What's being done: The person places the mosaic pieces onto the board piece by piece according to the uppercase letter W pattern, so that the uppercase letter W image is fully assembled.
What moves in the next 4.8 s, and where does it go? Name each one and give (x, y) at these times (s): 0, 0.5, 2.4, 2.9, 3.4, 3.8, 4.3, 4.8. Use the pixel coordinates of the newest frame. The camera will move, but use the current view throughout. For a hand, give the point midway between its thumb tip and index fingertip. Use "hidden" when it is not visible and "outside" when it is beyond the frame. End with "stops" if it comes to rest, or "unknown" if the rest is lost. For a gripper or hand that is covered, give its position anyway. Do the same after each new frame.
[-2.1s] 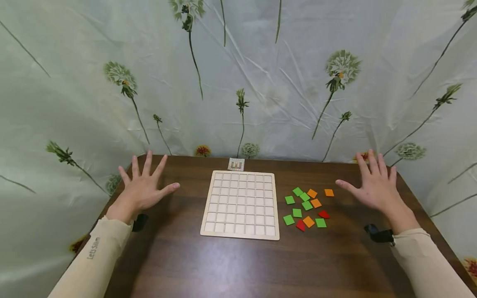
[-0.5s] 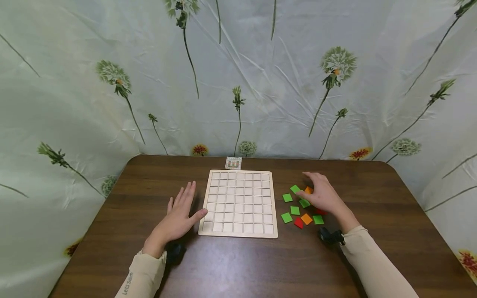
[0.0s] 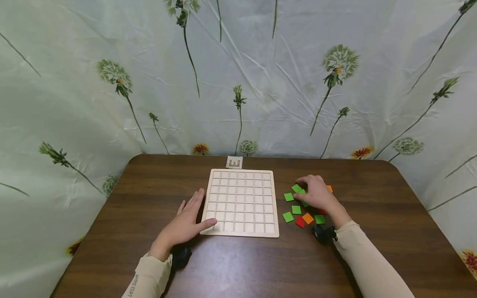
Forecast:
green square tile: (296, 188) (297, 188) (269, 186) (262, 187) (259, 189) stops
right hand: (294, 189) (294, 189) (268, 187) (260, 188) (258, 190) (258, 191) (257, 190) (262, 189)

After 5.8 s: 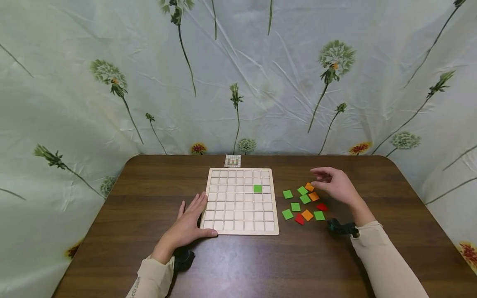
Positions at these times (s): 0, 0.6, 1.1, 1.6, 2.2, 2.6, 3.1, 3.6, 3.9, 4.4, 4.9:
orange square tile: (326, 185) (326, 185) (326, 186) (326, 185) (323, 180) (312, 179) (293, 186) (277, 192) (270, 194) (261, 195) (259, 197)
right hand: (311, 178) (324, 181) (326, 186) (326, 187) (322, 183) (311, 183) (292, 189) (277, 194) (268, 197) (259, 198) (258, 200)

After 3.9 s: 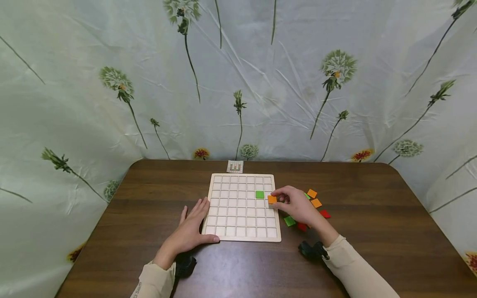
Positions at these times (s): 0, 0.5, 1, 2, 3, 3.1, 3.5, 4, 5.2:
orange square tile: (272, 199) (263, 200) stops
right hand: (270, 202) (262, 203) (260, 205) (258, 205) (284, 196) (286, 195) (294, 195) (291, 198) (289, 199)

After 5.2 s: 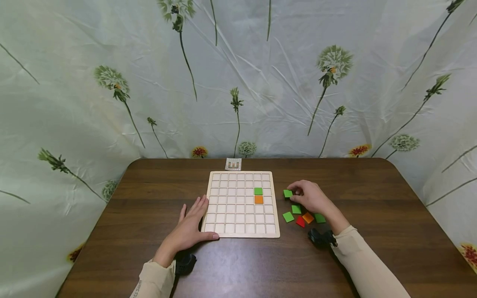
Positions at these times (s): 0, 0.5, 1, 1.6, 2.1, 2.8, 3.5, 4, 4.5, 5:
green square tile: (288, 194) (282, 192) (274, 195) (265, 202) (261, 208) stops
right hand: (287, 195) (282, 195) (274, 198) (264, 205) (260, 211) (259, 212) (259, 211) (259, 211) (279, 204) (309, 203)

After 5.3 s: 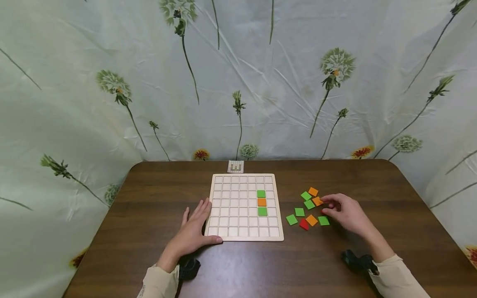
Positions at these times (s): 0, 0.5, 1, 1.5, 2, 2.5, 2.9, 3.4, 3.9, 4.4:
red quarter-circle tile: hidden (326, 213) (326, 211) (326, 210) (322, 205) (302, 204) (289, 207) (275, 215) (267, 218) (264, 219)
right hand: (321, 209) (326, 215) (326, 213) (323, 213) (318, 209) (299, 207) (285, 210) (270, 217) (262, 222) (259, 222)

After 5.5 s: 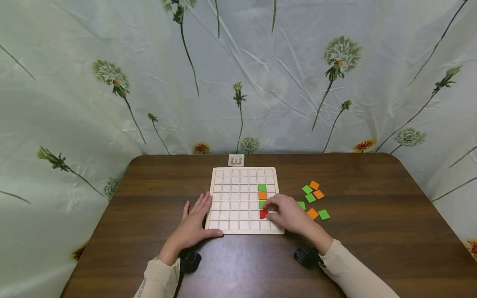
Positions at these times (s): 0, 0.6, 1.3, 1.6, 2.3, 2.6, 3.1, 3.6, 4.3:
green square tile: (310, 198) (310, 198) (310, 198) (310, 198) (311, 200) (310, 200) (303, 197) (286, 199) (268, 205)
right hand: (265, 214) (295, 204) (310, 200) (311, 200) (310, 204) (309, 202) (303, 199) (286, 202) (265, 207)

